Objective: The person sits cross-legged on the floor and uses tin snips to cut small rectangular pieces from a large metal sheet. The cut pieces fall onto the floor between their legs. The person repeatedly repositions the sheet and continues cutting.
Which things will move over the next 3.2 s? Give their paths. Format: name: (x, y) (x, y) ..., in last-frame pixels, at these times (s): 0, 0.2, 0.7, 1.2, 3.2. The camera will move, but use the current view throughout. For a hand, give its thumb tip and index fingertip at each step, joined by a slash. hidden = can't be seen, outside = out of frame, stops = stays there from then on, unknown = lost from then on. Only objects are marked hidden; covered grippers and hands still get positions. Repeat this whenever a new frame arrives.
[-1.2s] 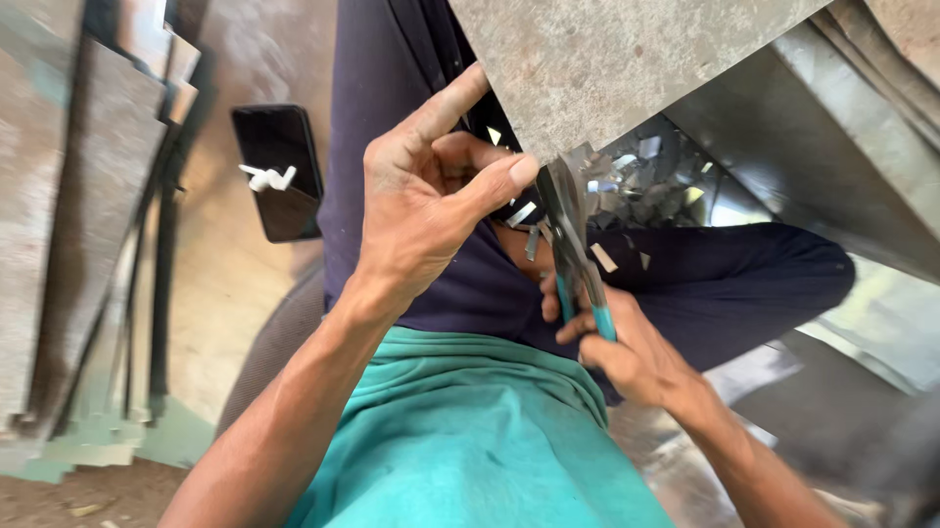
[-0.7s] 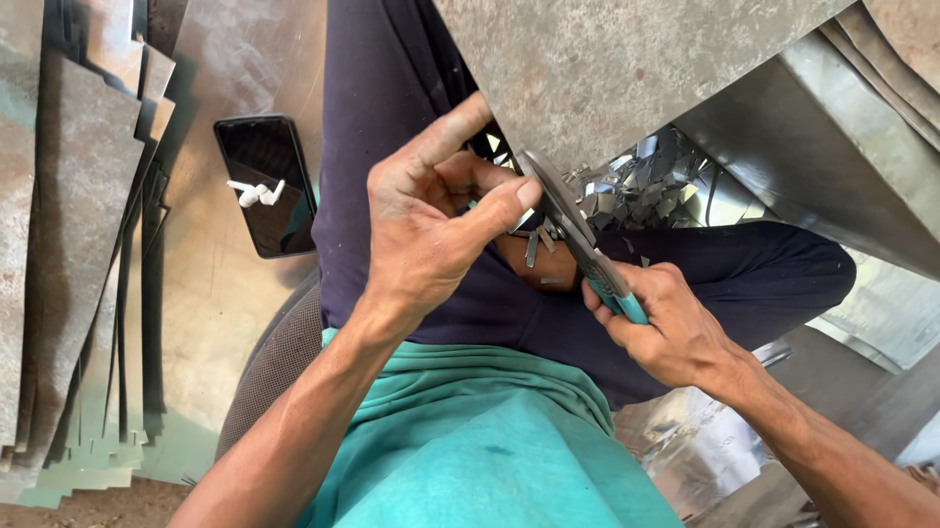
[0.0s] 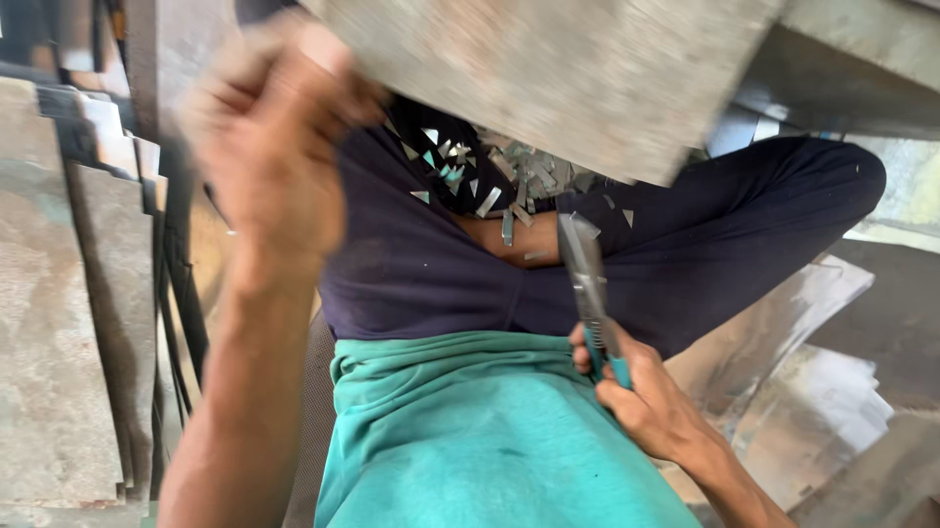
large weathered metal sheet: (566, 66) (624, 89) (651, 117) (670, 69) outside
teal-handled tin snips: (590, 301) (535, 281) (524, 262) (586, 297) (594, 267)
left hand: (350, 50)/(358, 51) (444, 169)/(446, 145) (462, 188)/(400, 164) outside outside
right hand: (602, 392)/(575, 344) (557, 378)/(523, 325) (556, 351)/(526, 319) (595, 371)/(590, 369) (606, 340)/(600, 333)

